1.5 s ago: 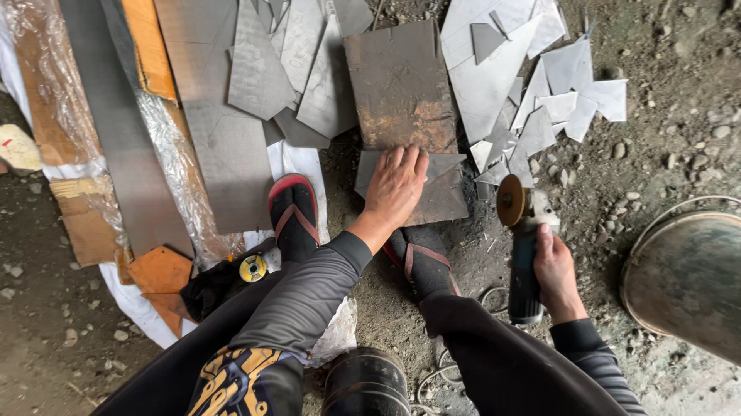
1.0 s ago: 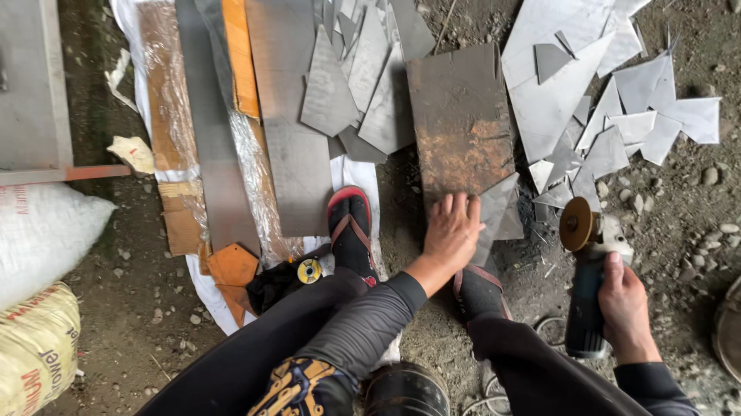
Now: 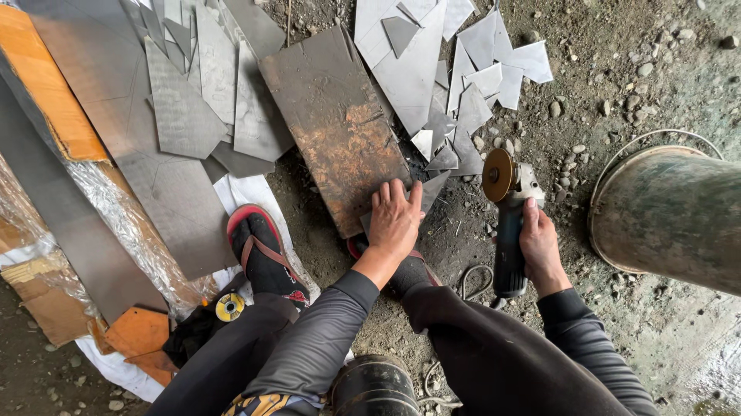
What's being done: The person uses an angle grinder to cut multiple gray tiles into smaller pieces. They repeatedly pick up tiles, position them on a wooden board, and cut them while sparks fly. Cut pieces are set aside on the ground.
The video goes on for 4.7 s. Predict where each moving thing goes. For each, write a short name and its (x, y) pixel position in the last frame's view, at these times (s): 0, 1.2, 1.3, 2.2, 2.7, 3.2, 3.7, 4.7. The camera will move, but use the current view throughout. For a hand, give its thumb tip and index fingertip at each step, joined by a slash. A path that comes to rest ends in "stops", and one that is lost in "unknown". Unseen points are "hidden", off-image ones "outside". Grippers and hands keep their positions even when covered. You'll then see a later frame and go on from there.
angle grinder: (512, 220) (518, 233) (520, 232) (522, 233) (530, 233) (540, 230) (532, 223) (515, 217)
gray kite-shaped tile: (415, 202) (216, 115) stops
gray triangular tile: (413, 73) (413, 73) (413, 73) (413, 73) (460, 97) (476, 114) (423, 120) (380, 141)
small triangular gray offcut: (398, 35) (398, 35) (398, 35) (419, 39) (437, 55) (447, 64) stops
left hand: (422, 210)/(416, 182) (358, 67)/(351, 49) (400, 74)/(395, 62) (439, 100)/(420, 57) (450, 105)/(430, 50) (466, 114)/(451, 119) (378, 110)/(384, 114) (333, 135)/(345, 133)
right hand: (534, 201)/(513, 210) (540, 214)/(516, 223) (540, 214)/(516, 224) (545, 215)/(521, 226) (555, 217)/(529, 226) (566, 215)/(538, 225) (559, 208)/(531, 214) (539, 199)/(515, 209)

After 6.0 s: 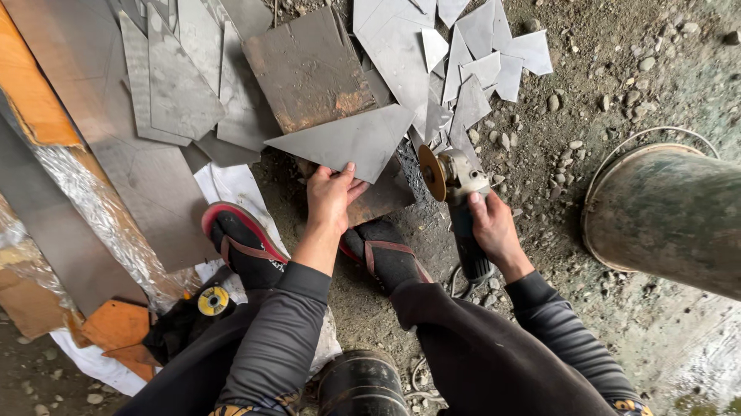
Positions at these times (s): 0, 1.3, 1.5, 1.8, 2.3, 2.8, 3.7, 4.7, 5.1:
angle grinder: (462, 206) (453, 193) (454, 191) (454, 191) (456, 187) (455, 181) (457, 175) (454, 168) (453, 163)
gray triangular tile: (353, 139) (367, 138) (367, 138) (365, 137) (364, 137) (364, 136) stops
left hand: (351, 164)/(352, 161) (372, 164)/(343, 134) (361, 165)/(345, 134) (363, 165)/(345, 135) (364, 162)/(345, 138) (366, 161)/(347, 139) (367, 159)/(350, 144) (368, 161)/(355, 154) (367, 162)/(354, 155)
right hand: (474, 194)/(468, 192) (456, 180)/(459, 182) (456, 179)/(462, 179) (457, 176)/(461, 181) (457, 172)/(459, 177) (456, 168)/(458, 175) (459, 160)/(464, 174) (454, 153)/(460, 167) (454, 149)/(457, 161)

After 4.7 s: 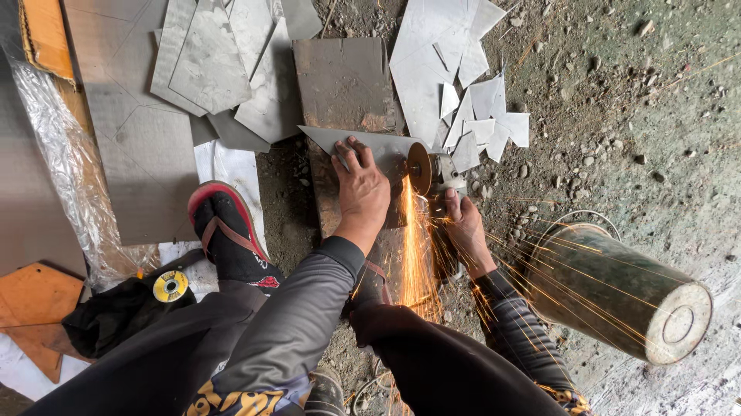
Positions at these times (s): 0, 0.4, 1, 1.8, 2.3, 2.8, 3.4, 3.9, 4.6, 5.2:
angle grinder: (445, 203) (444, 199) (443, 191) (443, 181) (443, 203) (441, 214) (440, 202) stops
right hand: (451, 191)/(447, 204) (452, 187)/(445, 198) (453, 179)/(447, 195) (451, 166)/(445, 175) (453, 189)/(447, 204) (450, 203)/(446, 216) (451, 192)/(446, 207) (451, 189)/(442, 205) (448, 184)/(444, 197) (447, 182)/(451, 192)

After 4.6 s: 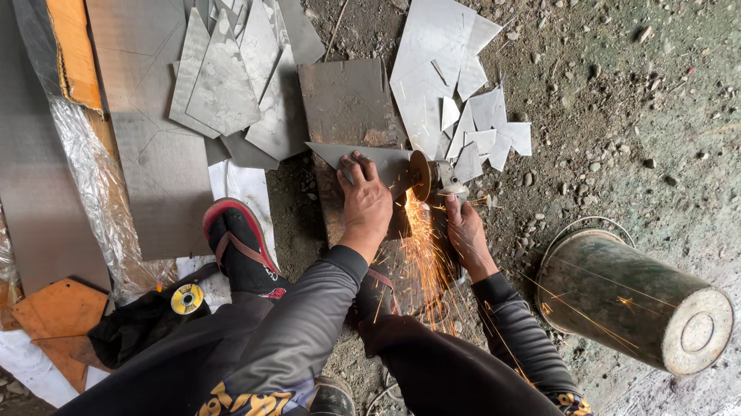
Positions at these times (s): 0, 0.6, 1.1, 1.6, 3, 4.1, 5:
angle grinder: (443, 209) (442, 209) (441, 203) (444, 195) (439, 206) (464, 246) (465, 255)
gray triangular tile: (381, 163) (381, 163) (380, 162) (379, 160) (378, 166) (388, 204) (386, 193)
left hand: (377, 193)/(365, 181) (377, 193)/(364, 180) (375, 191)/(363, 176) (378, 185)/(363, 164) (380, 191)/(361, 163) (387, 223)/(384, 178) (376, 182)/(368, 175)
right hand: (451, 195)/(449, 208) (450, 194)/(456, 203) (451, 190)/(449, 203) (452, 185)/(461, 191) (446, 185)/(447, 204) (482, 227)/(461, 239) (488, 238)/(466, 246)

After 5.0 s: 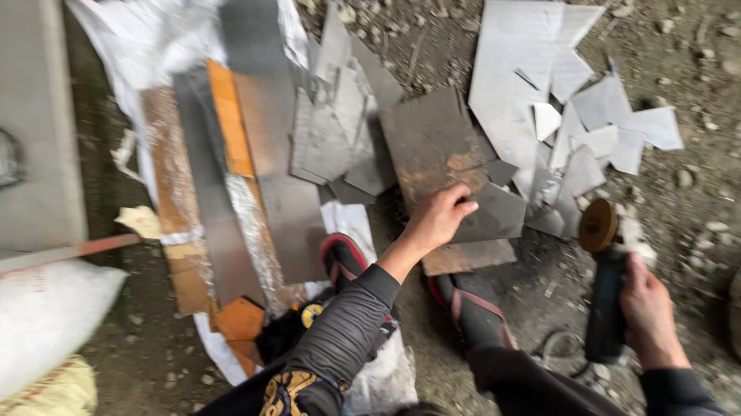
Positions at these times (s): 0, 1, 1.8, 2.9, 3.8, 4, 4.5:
angle grinder: (610, 281) (609, 281) (614, 283) (632, 290) (608, 288) (603, 290) (594, 299)
gray triangular tile: (484, 215) (336, 158) stops
large pointed gray tile: (507, 81) (507, 81) (506, 88) (528, 92) (475, 178) (473, 180) (491, 187)
left hand: (474, 205)/(466, 200) (408, 127)/(413, 103) (506, 139)/(482, 138) (511, 87)/(500, 99) (466, 216)/(471, 225) (469, 224)/(473, 233) (467, 209)/(424, 168)
right hand: (639, 257)/(612, 270) (631, 259)/(605, 272) (642, 262)/(616, 276) (662, 268)/(632, 277) (635, 273)/(612, 279) (630, 277)/(609, 281) (615, 284)/(600, 288)

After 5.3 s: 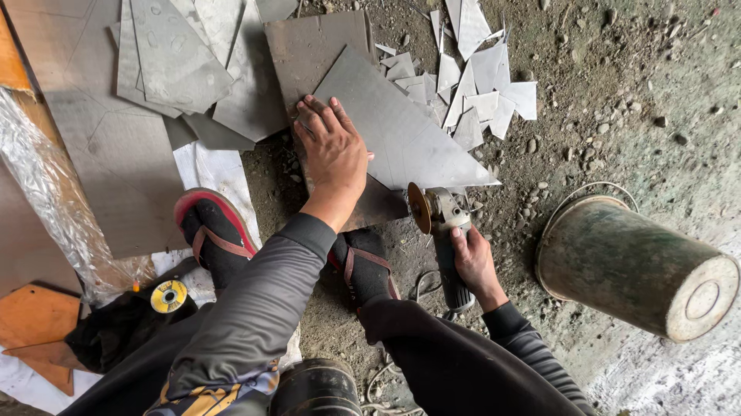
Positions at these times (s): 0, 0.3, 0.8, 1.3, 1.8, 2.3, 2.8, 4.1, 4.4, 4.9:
angle grinder: (447, 243) (449, 238) (451, 236) (451, 235) (453, 232) (454, 227) (451, 225) stops
left hand: (372, 154)/(329, 95) (370, 152)/(331, 96) (351, 133)/(330, 96) (350, 136)/(334, 100) (354, 135)/(335, 98) (356, 136)/(336, 99) (354, 134)/(335, 97) (357, 127)/(337, 90) (356, 127)/(339, 87) (360, 133)/(339, 92)
right hand: (456, 228)/(450, 228) (457, 224)/(451, 227) (461, 222)/(454, 227) (459, 220)/(455, 225) (463, 217)/(462, 229) (463, 212)/(465, 227) (460, 211)/(460, 221) (463, 207)/(465, 219) (460, 206)/(464, 224) (460, 207)/(461, 217)

